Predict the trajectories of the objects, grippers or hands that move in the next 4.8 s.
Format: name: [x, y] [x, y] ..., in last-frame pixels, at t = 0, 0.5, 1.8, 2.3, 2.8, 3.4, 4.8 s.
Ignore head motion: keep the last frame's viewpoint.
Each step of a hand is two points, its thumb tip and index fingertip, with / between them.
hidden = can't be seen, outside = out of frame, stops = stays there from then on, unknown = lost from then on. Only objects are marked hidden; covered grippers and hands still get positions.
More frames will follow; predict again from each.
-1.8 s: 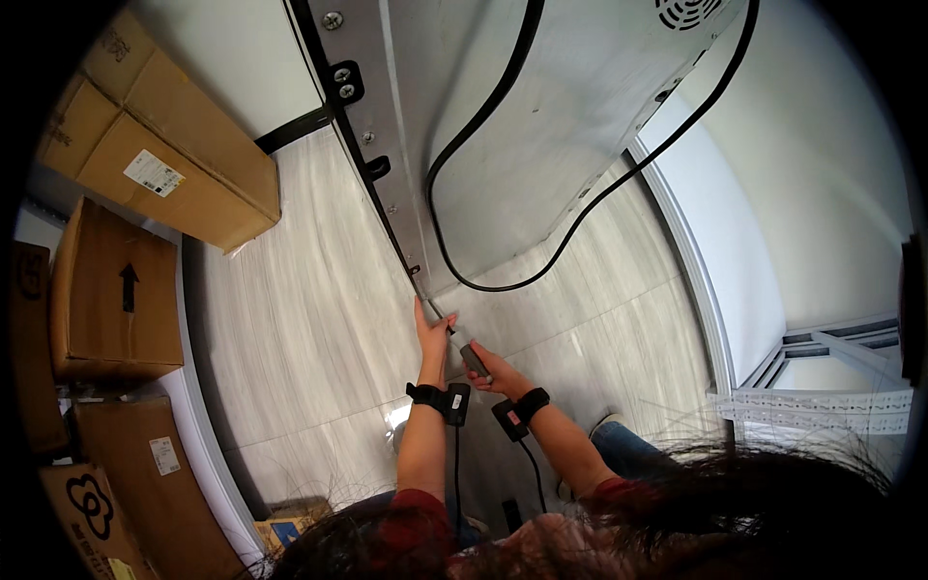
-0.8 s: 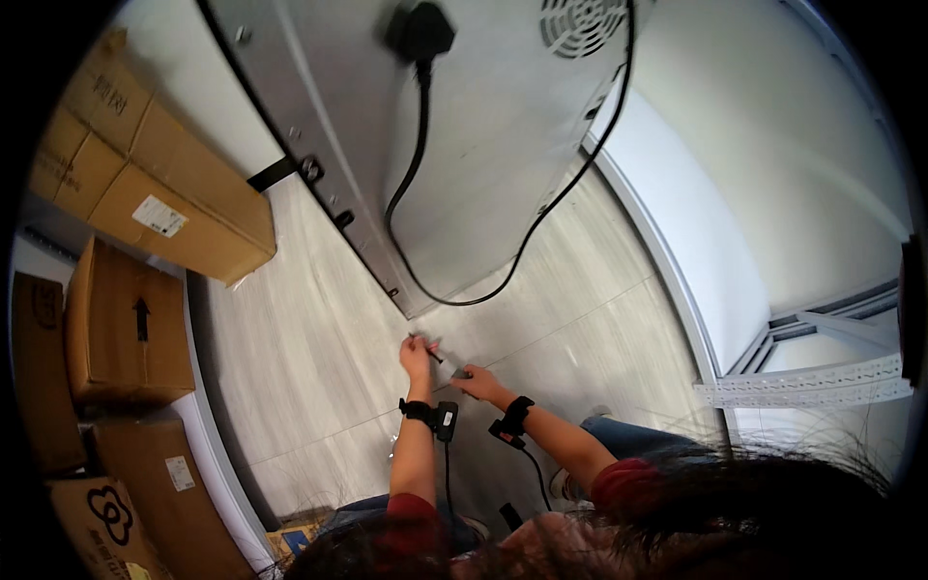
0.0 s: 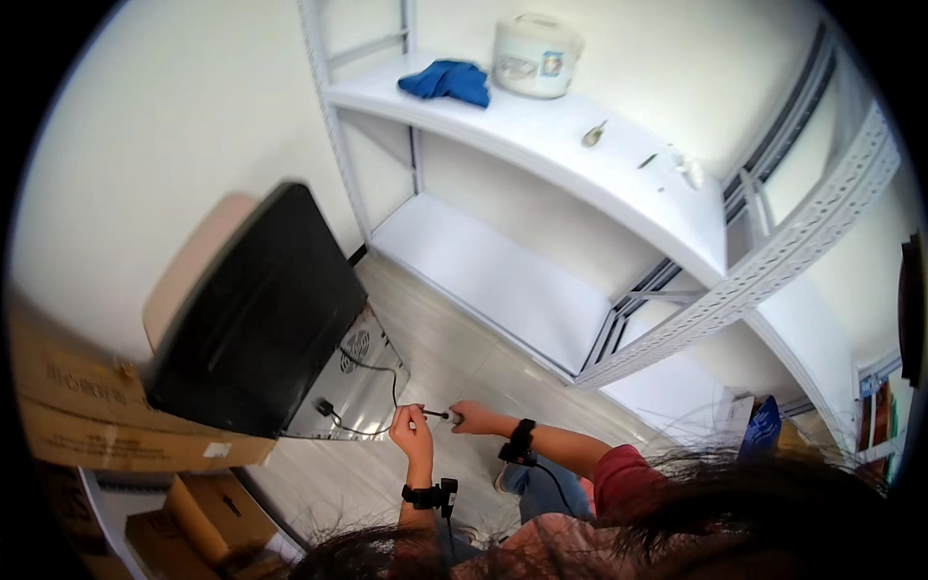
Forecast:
gray-handled screwdriver: [448, 416] [639, 315] [686, 232] [655, 244] [582, 325] [533, 354] [554, 365]
small metal screw: [661, 188] [661, 188] hidden hidden [504, 273] [437, 301] [459, 319]
left hand: [413, 405]/[420, 408] [596, 241]/[591, 243] [647, 198]/[647, 196] [618, 177]/[618, 180] [495, 255]/[502, 254] [426, 298]/[433, 296] [452, 313]/[460, 311]
right hand: [452, 431]/[455, 419] [635, 339]/[647, 336] [677, 245]/[682, 255] [655, 265]/[661, 263] [599, 355]/[596, 336] [550, 388]/[550, 367] [570, 393]/[577, 383]

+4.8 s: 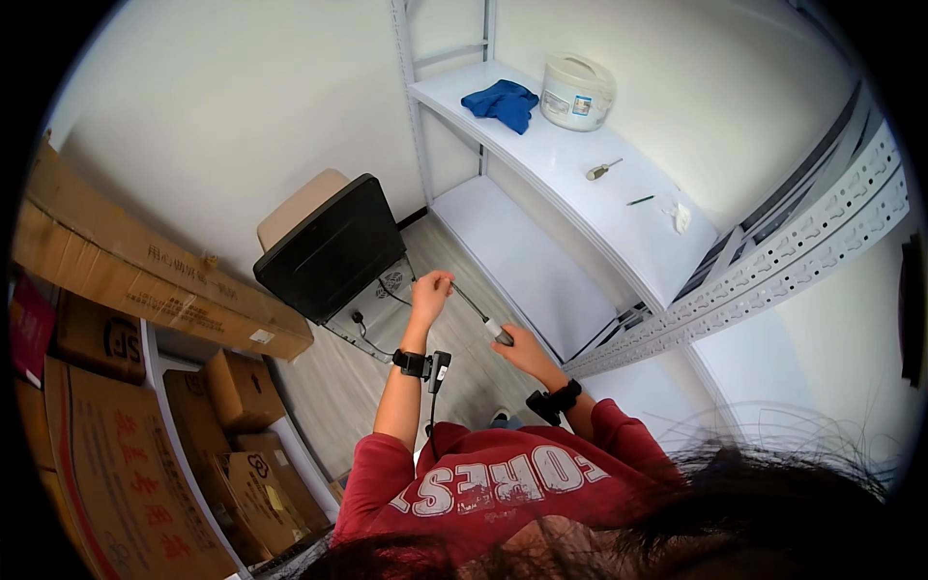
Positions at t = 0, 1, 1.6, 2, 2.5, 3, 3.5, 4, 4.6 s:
gray-handled screwdriver: [492, 325] [406, 373] [402, 391] [413, 384] [415, 383] [415, 381] [408, 377] stops
small metal screw: [451, 283] [369, 350] [373, 368] [389, 367] [396, 366] [397, 365] hidden hidden hidden
left hand: [446, 278]/[452, 278] [373, 356]/[365, 349] [374, 374]/[367, 368] [386, 367]/[381, 364] [395, 369]/[390, 366] [397, 370]/[388, 365] [403, 373]/[401, 369] stops
right hand: [494, 344]/[504, 341] [413, 391]/[417, 380] [406, 406]/[409, 394] [416, 396]/[418, 388] [418, 393]/[418, 386] [418, 391]/[419, 383] [410, 386]/[413, 379] stops

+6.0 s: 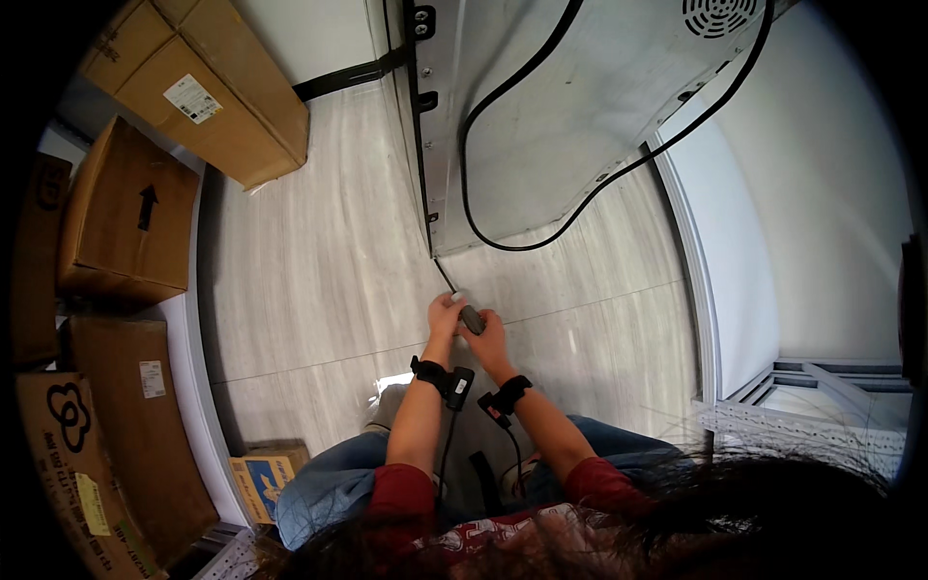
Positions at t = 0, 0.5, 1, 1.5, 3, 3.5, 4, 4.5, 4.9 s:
left hand: [467, 296]/[465, 295] [471, 297]/[466, 295] [468, 297]/[464, 293] [464, 297]/[466, 302] [467, 298]/[467, 310] [464, 300]/[464, 314] [470, 300]/[472, 312] stops

